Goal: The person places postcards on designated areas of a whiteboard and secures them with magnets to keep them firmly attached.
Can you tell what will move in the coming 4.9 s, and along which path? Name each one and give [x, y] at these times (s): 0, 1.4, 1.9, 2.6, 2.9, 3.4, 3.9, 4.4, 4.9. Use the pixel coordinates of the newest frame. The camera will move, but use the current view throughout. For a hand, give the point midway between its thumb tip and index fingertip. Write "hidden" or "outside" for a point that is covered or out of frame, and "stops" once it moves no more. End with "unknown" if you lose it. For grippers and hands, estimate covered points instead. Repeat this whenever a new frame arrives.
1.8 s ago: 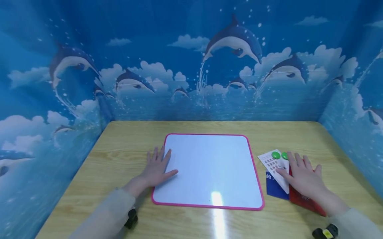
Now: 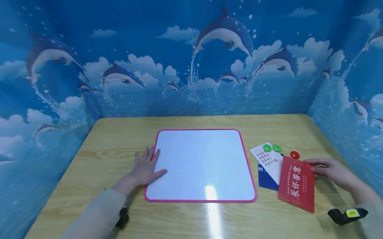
red postcard: [297, 183] [238, 162] [231, 163] stops
right hand: [308, 165] [243, 143] [235, 144] [232, 144] [234, 143] [249, 140] [263, 142] [276, 145] [284, 149]

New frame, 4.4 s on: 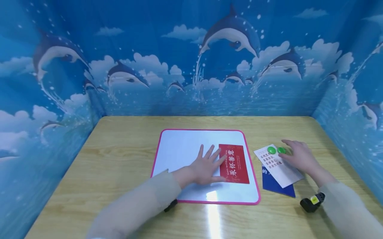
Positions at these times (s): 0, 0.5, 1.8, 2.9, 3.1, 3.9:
red round magnet: [301, 157] [301, 157] [298, 156] [259, 143] [249, 143] hidden
right hand: [281, 148] [289, 151] [298, 157] [260, 144] [250, 144] unknown

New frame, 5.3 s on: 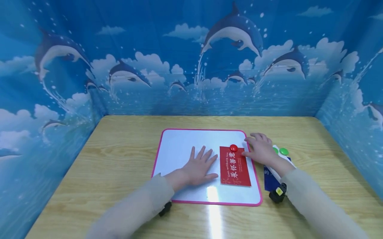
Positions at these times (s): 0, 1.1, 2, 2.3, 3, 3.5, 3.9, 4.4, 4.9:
white postcard: [278, 170] [278, 170] [278, 167] [280, 166] [285, 168] [285, 170] [287, 175] [288, 181] [286, 178]
left hand: [217, 166] [174, 154] stops
right hand: [244, 147] [284, 157] [286, 168] [287, 167] [296, 164] [295, 167] [297, 170] [295, 170] unknown

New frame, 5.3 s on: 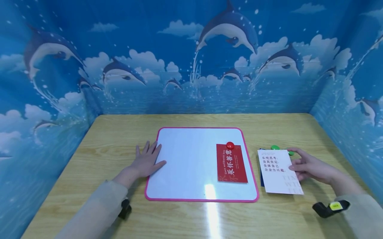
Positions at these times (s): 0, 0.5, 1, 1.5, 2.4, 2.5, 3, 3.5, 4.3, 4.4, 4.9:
white postcard: [279, 171] [265, 163] [247, 156] [225, 153] [203, 157] [202, 157] [201, 161] stops
right hand: [287, 158] [274, 150] [257, 143] [235, 139] [212, 143] [212, 144] [211, 147] [218, 141] [245, 137] [248, 137] [258, 139]

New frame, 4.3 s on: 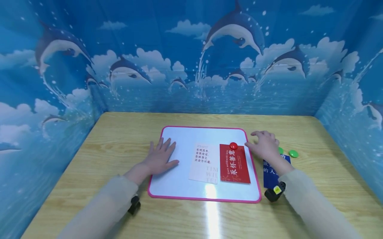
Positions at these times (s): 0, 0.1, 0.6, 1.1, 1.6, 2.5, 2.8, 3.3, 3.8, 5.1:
green round magnet: [281, 151] [281, 151] [281, 151] [281, 151] [281, 151] [279, 149] [280, 149] [274, 146] [255, 138] [205, 143]
right hand: [249, 138] [252, 138] [262, 140] [271, 142] [275, 144] [281, 150] [281, 150] [275, 147] [256, 139] [203, 144]

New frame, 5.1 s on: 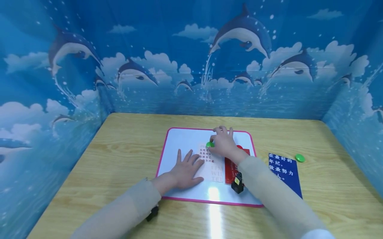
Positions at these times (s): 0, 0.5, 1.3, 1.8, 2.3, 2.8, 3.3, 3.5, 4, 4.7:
right hand: [208, 146] [208, 146] [215, 145] [232, 144] [251, 151] [275, 163] [284, 166] [282, 163] stops

